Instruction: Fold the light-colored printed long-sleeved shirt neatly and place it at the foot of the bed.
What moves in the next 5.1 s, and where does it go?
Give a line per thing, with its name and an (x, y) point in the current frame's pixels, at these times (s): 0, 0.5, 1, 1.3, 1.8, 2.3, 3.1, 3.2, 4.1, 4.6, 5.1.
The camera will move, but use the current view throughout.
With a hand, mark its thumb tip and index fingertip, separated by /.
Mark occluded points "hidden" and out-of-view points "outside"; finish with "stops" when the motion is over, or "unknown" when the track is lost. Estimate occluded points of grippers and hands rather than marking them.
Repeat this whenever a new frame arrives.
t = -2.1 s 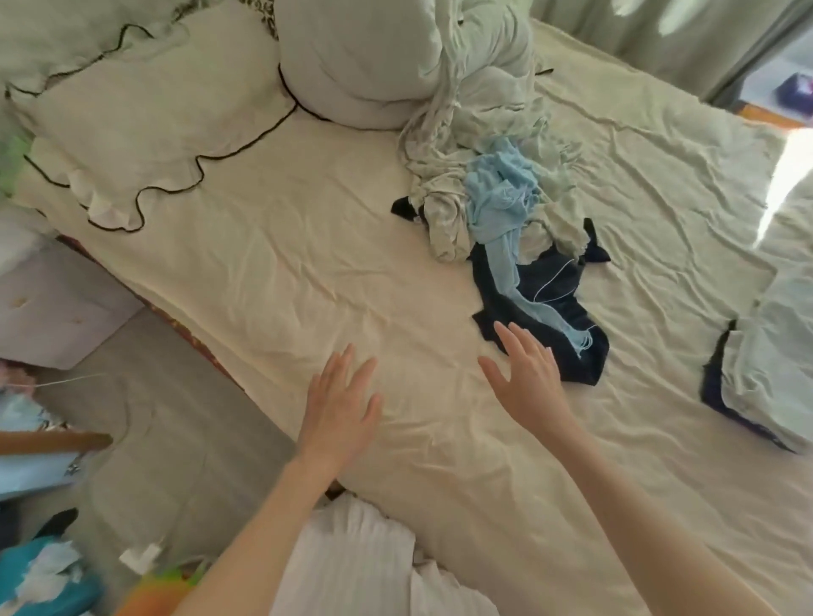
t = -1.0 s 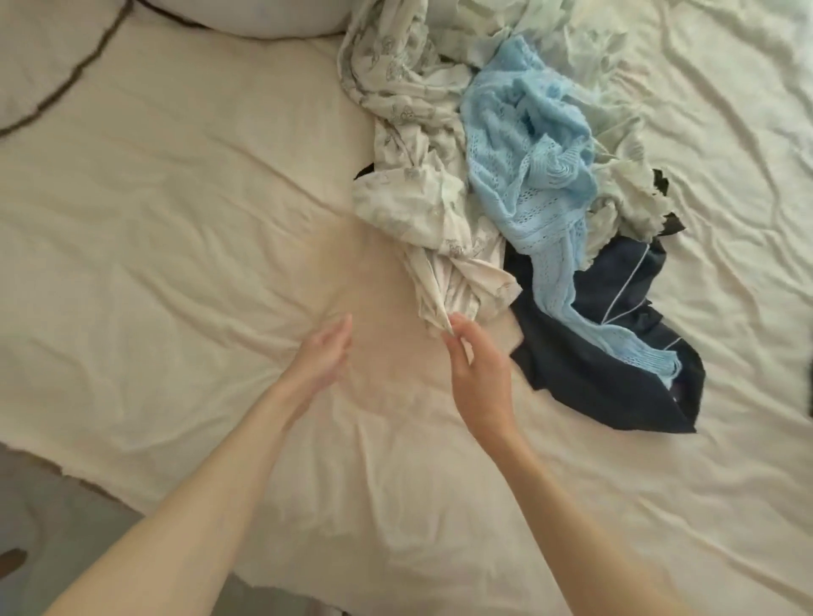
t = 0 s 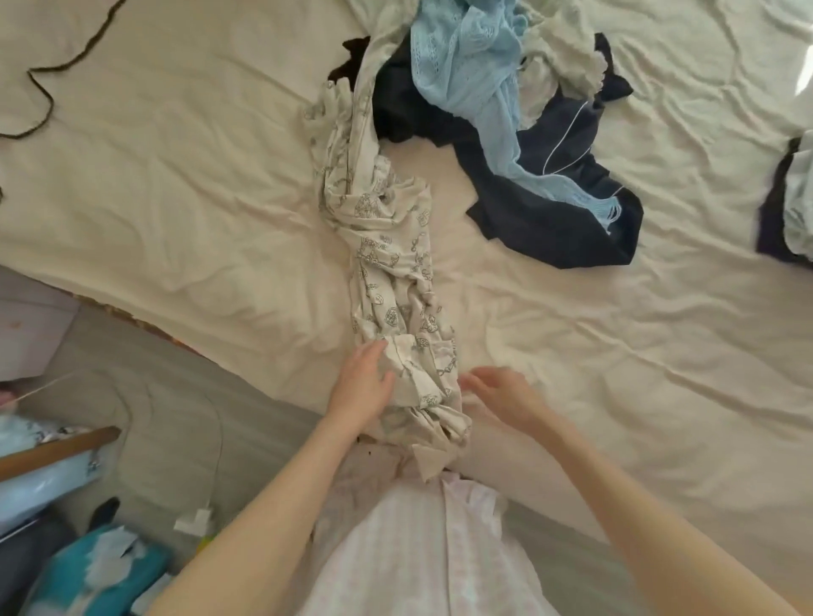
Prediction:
light-colored printed long-sleeved shirt: (391, 273) (391, 278) (392, 256) (391, 265) (401, 269) (386, 288) (381, 293) (383, 295) (420, 311) (416, 324) (444, 288)
left hand: (390, 366)/(384, 334) (363, 443)/(384, 444) (412, 312)/(414, 316) (424, 347)/(425, 349) (389, 345)/(399, 310) (324, 386)/(341, 361) (380, 331)/(393, 320) (382, 335)/(393, 324) (410, 286)/(417, 265) (414, 273)/(414, 254) (372, 106)/(413, 128)
right hand: (462, 375)/(458, 390) (434, 339)/(448, 350) (436, 397)/(441, 407) (486, 339)/(471, 348) (447, 342)/(441, 359) (407, 399)/(396, 395) (407, 272)/(413, 282) (416, 267)/(417, 277) (475, 314)/(478, 319) (471, 307)/(464, 305) (620, 198)/(596, 191)

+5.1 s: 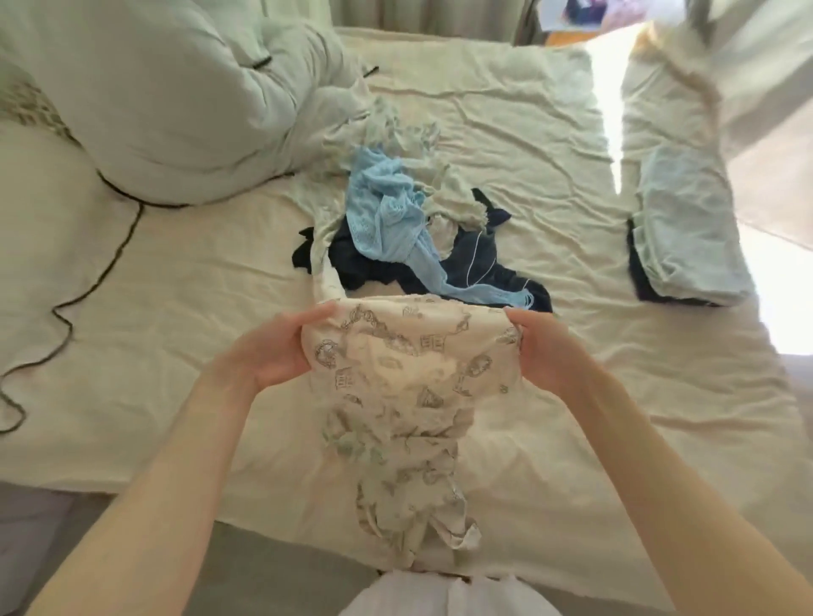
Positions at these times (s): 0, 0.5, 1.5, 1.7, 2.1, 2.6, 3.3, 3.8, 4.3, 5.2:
light-colored printed long-sleeved shirt: (409, 400) (414, 375) (442, 188) (512, 148) (491, 221) (404, 293) (438, 327) (402, 428) (364, 432) outside
left hand: (340, 309)/(366, 313) (263, 226)/(257, 223) outside outside outside (325, 45)/(293, 72) outside outside outside outside
right hand: (496, 318)/(480, 319) (568, 179)/(523, 159) unknown

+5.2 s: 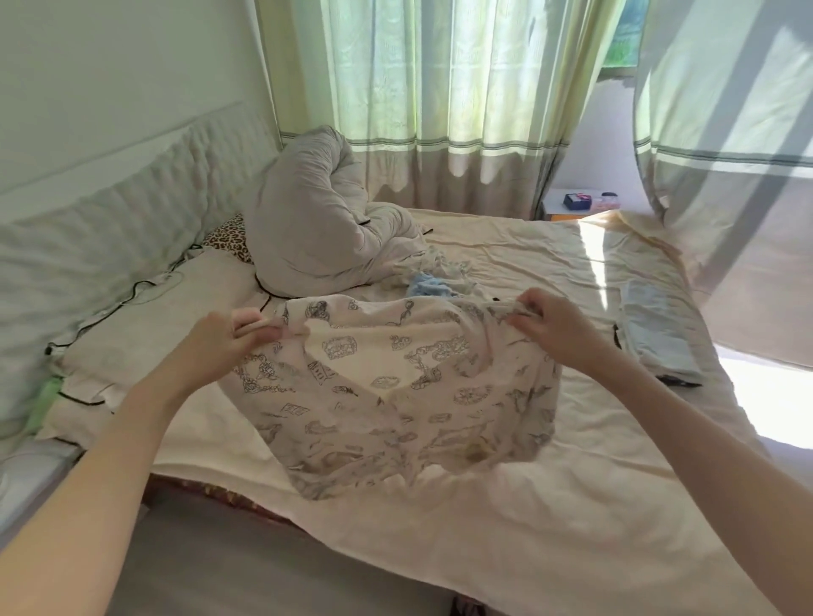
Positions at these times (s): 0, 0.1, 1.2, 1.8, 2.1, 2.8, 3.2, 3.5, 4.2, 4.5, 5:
light-colored printed long-sleeved shirt: (400, 406) (398, 435) (407, 390) (407, 407) (405, 409) (375, 405) (372, 404) (377, 411) (329, 389) (316, 389) (288, 381)
left hand: (285, 330)/(265, 349) (264, 340)/(268, 352) (334, 318)/(311, 342) (355, 344)/(349, 345) (314, 409)/(303, 409) (249, 416)/(245, 418) (247, 420)/(234, 403) (241, 439)/(227, 432) (185, 415)/(183, 419) (183, 415)/(180, 412) (144, 397)/(143, 397)
right hand: (506, 315)/(513, 314) (517, 315)/(527, 312) (452, 302)/(471, 315) (451, 329)/(453, 334) (413, 385)/(413, 375) (347, 458)/(351, 449) (341, 447)/(350, 436) (304, 434)/(311, 414) (258, 428)/(265, 419) (227, 424)/(236, 409) (204, 427)/(212, 406)

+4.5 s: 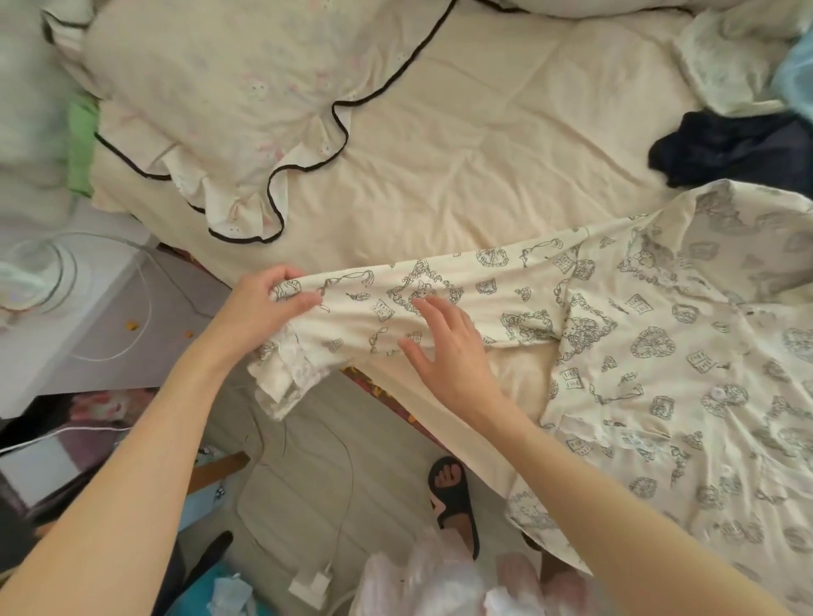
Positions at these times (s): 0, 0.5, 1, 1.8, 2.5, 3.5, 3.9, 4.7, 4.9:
light-colored printed long-sleeved shirt: (705, 406) (686, 406) outside (806, 456) (762, 431) (734, 412) (718, 387) (755, 398) (760, 407)
left hand: (321, 293)/(315, 289) (239, 238)/(238, 242) (457, 246)/(454, 246) outside outside (573, 344)/(576, 344) (536, 339)/(545, 339) (531, 389)/(532, 390) (555, 467)/(553, 460)
right hand: (403, 334)/(415, 296) (358, 325)/(367, 273) (585, 357)/(556, 355) outside outside (635, 252)/(643, 263) (611, 219)/(642, 234) (622, 421)/(622, 384) (637, 431)/(638, 393)

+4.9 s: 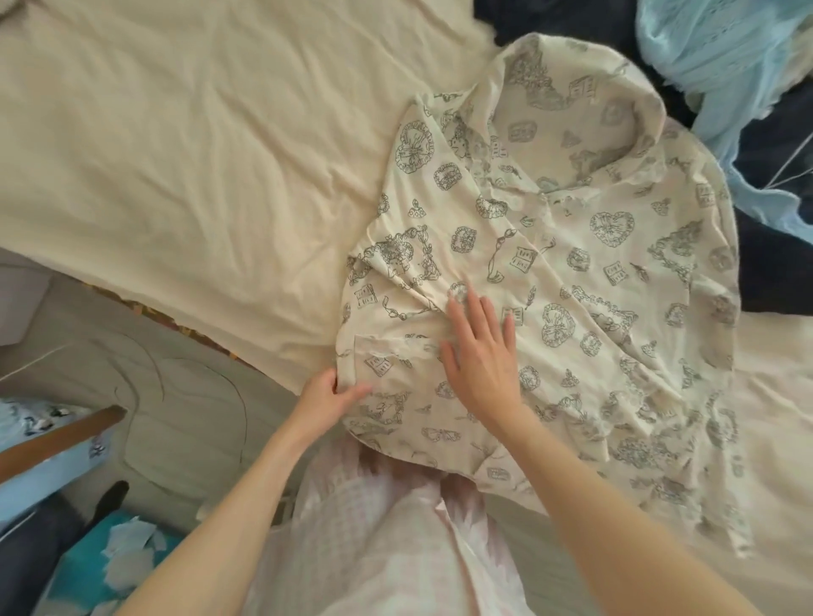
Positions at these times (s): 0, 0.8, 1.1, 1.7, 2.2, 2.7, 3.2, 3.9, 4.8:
light-colored printed long-sleeved shirt: (546, 298) (534, 353) (534, 365) (531, 369) (550, 342) (586, 353) (717, 418) outside (536, 320)
left hand: (373, 382)/(370, 376) (325, 484)/(315, 496) (320, 520)/(317, 517) (293, 521)/(290, 539) (460, 507)/(465, 452) (634, 488)/(651, 439) outside outside (370, 399)/(394, 390)
right hand: (446, 336)/(452, 296) (478, 510)/(478, 470) (446, 509)/(450, 476) (424, 501)/(419, 486) (566, 512)/(559, 494) (721, 513)/(714, 512) outside outside (612, 329)/(591, 332)

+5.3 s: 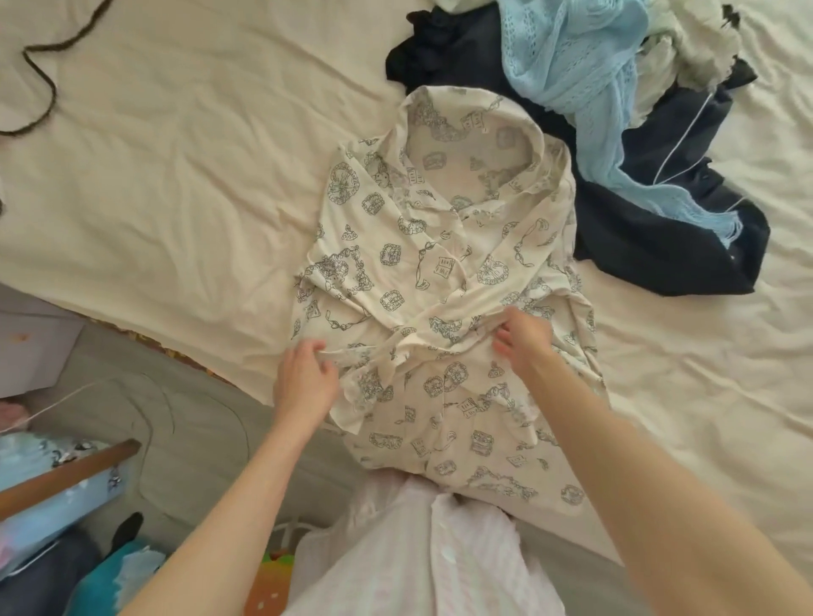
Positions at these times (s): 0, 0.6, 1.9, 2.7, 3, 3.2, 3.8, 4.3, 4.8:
light-colored printed long-sleeved shirt: (442, 305) (458, 292) (458, 299) (450, 314) (449, 321) (449, 321) (449, 337) (467, 387) (468, 412)
left hand: (323, 360)/(320, 344) (567, 216)/(550, 188) (409, 299)/(405, 307) (364, 380)/(361, 368) (322, 399)/(299, 374) (325, 384)/(297, 362) (307, 483)/(307, 468) (287, 551)/(296, 546) (279, 587)/(281, 565)
right hand: (504, 316)/(502, 322) (555, 285)/(562, 286) (447, 362)/(445, 367) (402, 415)/(406, 408) (462, 453)/(460, 451) (564, 471)/(583, 473) (550, 499)/(551, 493) (627, 563)/(626, 535) (648, 591)/(642, 565)

